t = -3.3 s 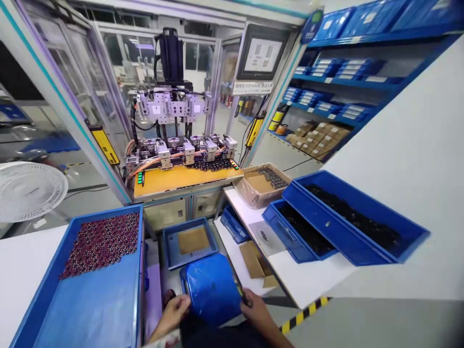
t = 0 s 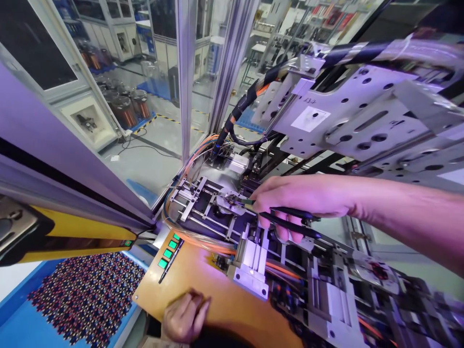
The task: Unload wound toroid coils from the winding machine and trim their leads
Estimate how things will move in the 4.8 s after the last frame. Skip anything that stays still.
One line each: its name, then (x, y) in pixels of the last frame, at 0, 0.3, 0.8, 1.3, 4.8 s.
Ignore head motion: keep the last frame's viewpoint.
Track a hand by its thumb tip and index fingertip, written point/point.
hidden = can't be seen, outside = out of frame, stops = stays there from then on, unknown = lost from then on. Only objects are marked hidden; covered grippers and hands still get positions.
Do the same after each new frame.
black-handled wire cutters: (277, 215) (273, 213) (399, 265) (389, 271) outside
left hand: (204, 300)/(205, 297) (203, 300)/(205, 298) (203, 305)/(203, 299) (207, 306)/(194, 290) unknown
right hand: (253, 212)/(262, 226) (251, 213)/(259, 227) (383, 270)/(371, 275) (361, 264)/(389, 288) outside

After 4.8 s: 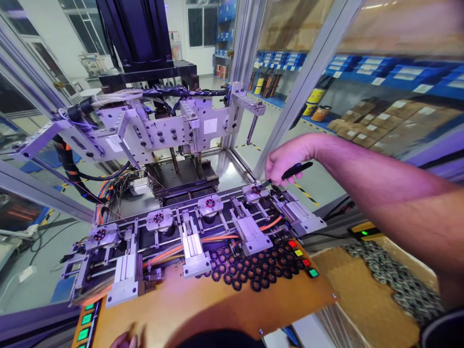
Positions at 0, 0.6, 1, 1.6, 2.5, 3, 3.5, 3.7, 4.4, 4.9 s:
black-handled wire cutters: (286, 175) (253, 211) (185, 323) (189, 314) stops
copper-wound coil: (100, 235) (100, 235) (100, 235) (100, 235) (84, 309) outside (133, 337) stops
copper-wound coil: (159, 218) (159, 218) (159, 218) (159, 218) (156, 223) outside (149, 333) stops
copper-wound coil: (210, 203) (210, 203) (210, 203) (210, 203) (210, 203) (210, 203) (210, 203) (210, 203) (210, 203) outside
copper-wound coil: (256, 189) (256, 189) (256, 189) (256, 189) (256, 189) (256, 189) (256, 189) (256, 189) (251, 191) (246, 303)
right hand: (271, 189)/(277, 187) (279, 230)/(247, 217) (177, 343)/(175, 343) (211, 321)/(210, 317) (158, 235)/(159, 230) (158, 346)/outside (192, 311)/(187, 305) (252, 214)/(246, 207) (248, 194)/(250, 192) (245, 313)/(243, 312)

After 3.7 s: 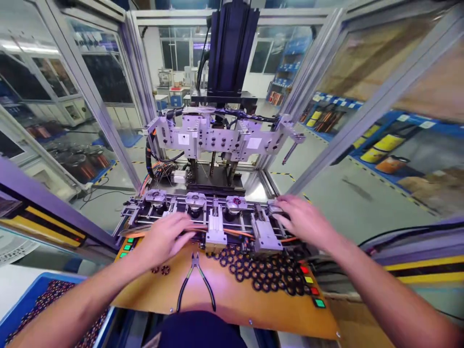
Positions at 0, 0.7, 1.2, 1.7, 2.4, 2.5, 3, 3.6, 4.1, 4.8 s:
copper-wound coil: (236, 201) (237, 201) (154, 269) (151, 284) stops
copper-wound coil: (278, 204) (276, 204) (250, 273) (160, 283) stops
black unwound ring core: hidden hidden hidden hidden hidden (229, 283) (176, 311) (162, 211) (156, 196) (156, 193)
left hand: (191, 236)/(193, 227) (240, 208)/(240, 202) (156, 271)/(160, 279) (151, 295)/(152, 283) (164, 299)/(163, 272) (172, 307)/(172, 278) (179, 320)/(183, 294) (142, 278)/(139, 267) (147, 275)/(145, 264) (147, 275)/(142, 264)
right hand: (273, 215)/(269, 210) (273, 205)/(276, 204) (248, 274)/(246, 274) (181, 299)/(175, 297) (240, 284)/(235, 285) (232, 288)/(228, 289) (184, 317)/(177, 317) (162, 216)/(162, 218) (156, 198)/(157, 198) (158, 200)/(158, 200)

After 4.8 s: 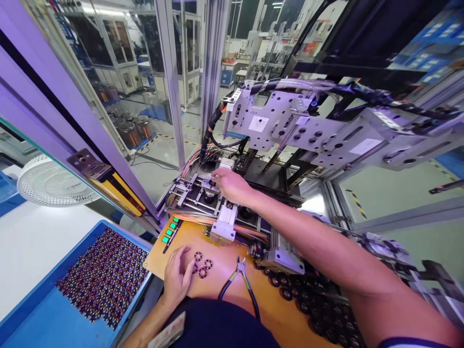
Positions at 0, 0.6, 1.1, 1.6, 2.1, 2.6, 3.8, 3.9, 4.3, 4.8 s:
black unwound ring core: (212, 178) (212, 183) (218, 186) (214, 180) stops
black unwound ring core: hidden hidden hidden (285, 317) (270, 308) (262, 194) (260, 197) (261, 196) (264, 201) (264, 199)
left hand: (191, 260)/(187, 246) (207, 209)/(204, 191) (224, 199)/(219, 179) (265, 325)/(266, 296) (256, 313)/(258, 284) (191, 255)/(185, 241) (192, 253)/(187, 240) (191, 249)/(187, 234) (262, 216)/(269, 203) (266, 215)/(270, 197)
right hand: (212, 187)/(212, 186) (278, 285)/(269, 271) (302, 328)/(292, 310) (292, 325)/(282, 319) (277, 311)/(267, 312) (265, 199)/(258, 200) (274, 211)/(256, 204) (277, 209)/(258, 201) (350, 293)/(364, 273) outside/(329, 339)

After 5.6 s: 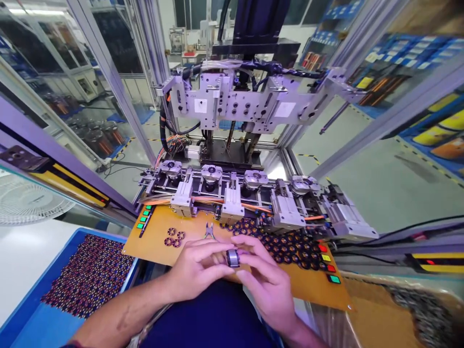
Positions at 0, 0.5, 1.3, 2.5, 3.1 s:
black unwound ring core: (233, 258) (261, 170) (256, 176) stops
left hand: (234, 269)/(239, 251) (194, 235)/(195, 227) (180, 231)/(180, 224) (250, 188)/(261, 174) (256, 268)/(262, 249)
right hand: (236, 267)/(230, 265) (264, 173)/(259, 176) (272, 183)/(253, 177) (291, 271)/(282, 259) (279, 265)/(272, 265)

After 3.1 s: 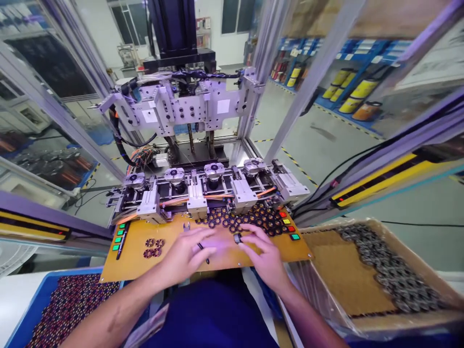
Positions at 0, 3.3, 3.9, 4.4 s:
black unwound ring core: (238, 238) (253, 161) stops
right hand: (243, 241)/(238, 243) (263, 168)/(250, 165) (311, 229)/(308, 224) (298, 225)/(302, 216)

